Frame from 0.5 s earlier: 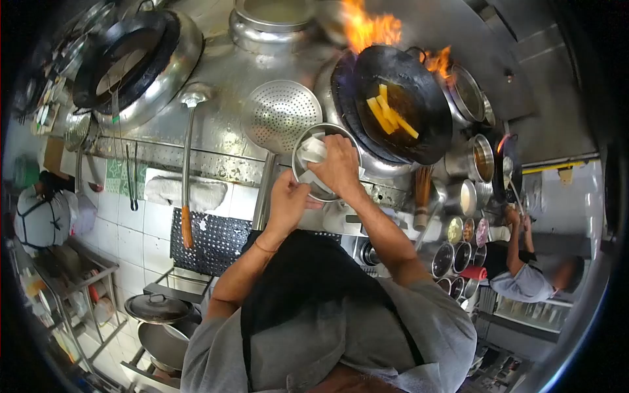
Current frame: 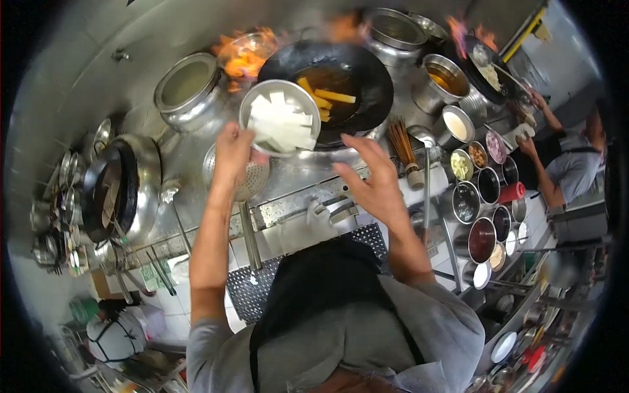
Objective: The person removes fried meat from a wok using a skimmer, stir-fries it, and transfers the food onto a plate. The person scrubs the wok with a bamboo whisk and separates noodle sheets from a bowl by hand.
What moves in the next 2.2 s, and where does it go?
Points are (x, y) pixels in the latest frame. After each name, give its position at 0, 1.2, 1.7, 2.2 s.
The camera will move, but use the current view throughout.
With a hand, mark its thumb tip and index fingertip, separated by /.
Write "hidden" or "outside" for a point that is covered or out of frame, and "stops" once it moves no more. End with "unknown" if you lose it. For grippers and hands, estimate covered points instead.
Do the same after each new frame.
small steel bowl: (279, 118) (354, 235) (381, 282) outside
white noodle sheet strips: (281, 122) (338, 99) stops
left hand: (250, 132)/(253, 130) (323, 240)/(317, 242) (343, 271)/(340, 268) (359, 292)/(356, 285)
right hand: (340, 167)/(348, 139) (376, 251)/(368, 249) (378, 300)/(373, 296) outside/(421, 388)

